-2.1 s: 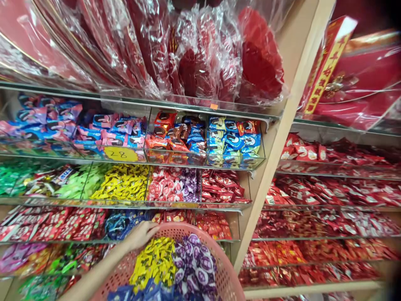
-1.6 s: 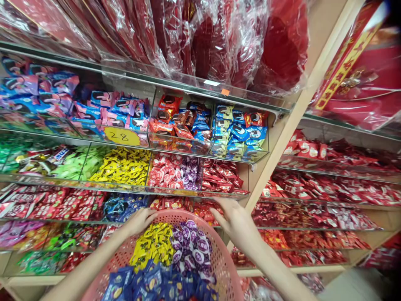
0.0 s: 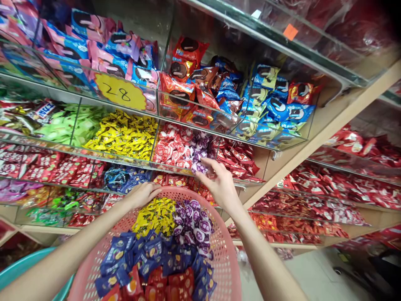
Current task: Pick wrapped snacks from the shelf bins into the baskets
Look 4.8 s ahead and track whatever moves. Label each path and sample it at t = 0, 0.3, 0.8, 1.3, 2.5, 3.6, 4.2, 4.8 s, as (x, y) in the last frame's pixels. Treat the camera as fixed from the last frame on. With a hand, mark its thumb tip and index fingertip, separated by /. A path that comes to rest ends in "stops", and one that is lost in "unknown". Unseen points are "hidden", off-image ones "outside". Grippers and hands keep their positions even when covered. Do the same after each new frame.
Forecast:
pink plastic basket of sweets: (157, 258) (155, 268) (152, 274) (156, 259) (157, 260) (156, 271) (157, 271) (158, 274)
purple and white wrapped candy: (200, 167) (202, 200) (226, 230) (213, 232) hidden hidden hidden hidden
left hand: (162, 190)/(163, 190) (163, 190)/(163, 190) (164, 190)/(162, 188) (163, 190)/(163, 189) (162, 191)/(162, 191) (163, 206)/(165, 200) (163, 196)/(159, 205) (164, 200)/(162, 203)
right hand: (198, 172)/(200, 159) (208, 197)/(202, 190) (223, 230)/(223, 220) (218, 237)/(215, 230) (202, 162)/(199, 158) (162, 210)/(164, 204) (161, 212)/(161, 205) (166, 208)/(166, 201)

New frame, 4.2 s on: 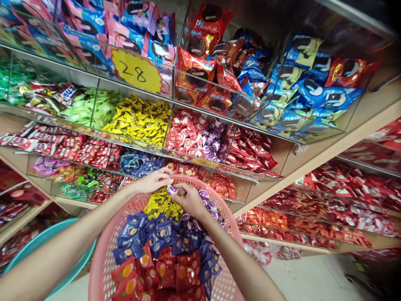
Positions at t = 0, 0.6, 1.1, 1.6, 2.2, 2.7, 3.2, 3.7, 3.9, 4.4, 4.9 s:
pink plastic basket of sweets: (166, 247) (166, 251) (164, 252) (165, 255) (164, 242) (167, 234) (165, 230) (164, 243) (163, 245) (165, 241) (166, 230)
purple and white wrapped candy: (172, 191) (176, 188) (183, 184) (204, 210) hidden hidden hidden hidden hidden hidden hidden
purple and white wrapped candy: hidden hidden hidden hidden hidden hidden (205, 138) (203, 177) (203, 193) (212, 201) hidden
left hand: (174, 181)/(169, 189) (174, 185)/(172, 188) (176, 183)/(176, 184) stops
right hand: (171, 196)/(171, 189) (176, 193)/(176, 187) (185, 188)/(182, 188) (204, 212)/(203, 205) (191, 221)/(192, 214) (206, 145)/(205, 139) (205, 141)/(204, 134) (205, 184)/(204, 172) (206, 196)/(205, 189) (212, 203)/(210, 193) (211, 189)/(208, 182)

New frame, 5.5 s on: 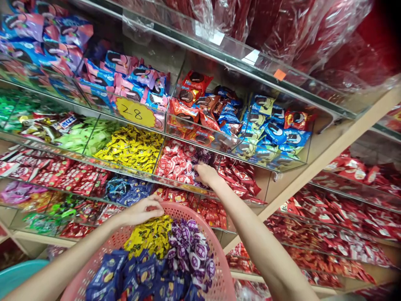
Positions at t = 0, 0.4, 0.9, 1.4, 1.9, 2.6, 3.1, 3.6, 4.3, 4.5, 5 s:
pink plastic basket of sweets: (149, 268) (150, 276) (149, 277) (147, 291) (147, 285) (151, 269) (154, 254) (155, 253) (153, 264) (149, 276) (147, 292)
purple and white wrapped candy: hidden hidden hidden hidden hidden hidden hidden hidden hidden (207, 184) (174, 219)
right hand: (194, 178)/(195, 172) (193, 178)/(194, 172) (197, 173)/(199, 171) (202, 166)/(205, 165) (182, 227)/(181, 225) (201, 170)/(201, 171) (199, 169)/(201, 167) (197, 168)/(201, 167) (203, 174)/(204, 168) (201, 187)/(204, 178) (179, 218)/(177, 215)

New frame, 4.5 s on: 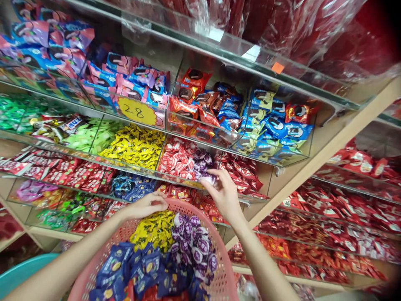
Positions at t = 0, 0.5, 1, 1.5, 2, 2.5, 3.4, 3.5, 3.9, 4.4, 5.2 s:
pink plastic basket of sweets: (154, 266) (153, 281) (154, 279) (156, 275) (157, 276) (155, 280) (152, 279) (152, 279) (152, 281) (153, 286) (153, 274)
purple and white wrapped candy: (208, 179) (177, 214) (169, 216) (166, 217) (171, 214) (171, 212) (168, 209) (168, 210) (170, 212) (167, 209) (166, 206)
right hand: (202, 181)/(205, 174) (181, 212)/(179, 209) (167, 222)/(170, 213) (166, 221)/(169, 213) (169, 218)/(172, 211) (168, 216)/(171, 210) (167, 209)/(168, 212) (169, 206)/(168, 213) (173, 202)/(166, 218) (172, 200)/(163, 213) (171, 207)/(167, 216)

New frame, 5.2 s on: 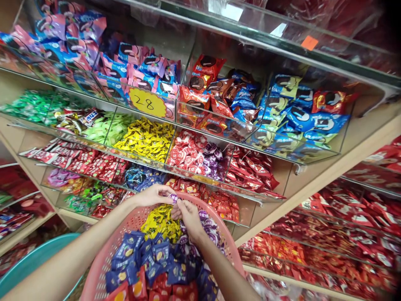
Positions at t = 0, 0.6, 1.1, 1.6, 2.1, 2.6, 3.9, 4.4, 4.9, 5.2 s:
pink plastic basket of sweets: (160, 261) (161, 283) (160, 278) (161, 265) (161, 262) (160, 264) (162, 261) (162, 257) stops
purple and white wrapped candy: (174, 198) (202, 207) (201, 217) hidden hidden hidden hidden hidden hidden hidden
right hand: (179, 199)/(175, 208) (201, 207)/(203, 205) (197, 228)/(198, 228) (205, 195)/(206, 189) (205, 169)/(206, 165) (211, 166)/(210, 164) (212, 190)/(208, 187) (207, 172)/(208, 167) (199, 166)/(202, 164) (209, 168)/(210, 161)

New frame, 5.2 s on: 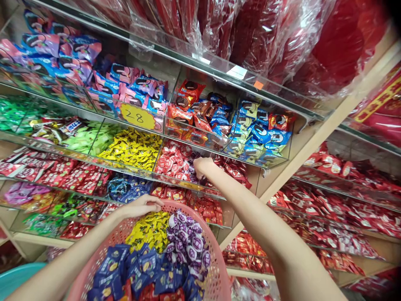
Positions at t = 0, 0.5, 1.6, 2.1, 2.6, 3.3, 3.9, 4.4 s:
pink plastic basket of sweets: (149, 266) (149, 278) (150, 278) (151, 279) (151, 281) (152, 282) (149, 285) (148, 287)
purple and white wrapped candy: hidden (171, 212) (164, 215) (167, 212) (167, 211) (165, 208) (165, 206) (203, 239)
left hand: (162, 209)/(165, 208) (163, 207)/(164, 210) (161, 213)/(160, 214) (160, 213)/(159, 215) (161, 212)/(158, 215) (164, 209)/(164, 211) (164, 212)/(164, 211) (165, 206)/(167, 206)
right hand: (194, 175)/(195, 169) (171, 216)/(173, 209) (167, 210)/(165, 212) (165, 215)/(167, 209) (165, 216)/(162, 210) (168, 211)/(170, 206) (167, 210)/(169, 204) (202, 241)/(201, 237)

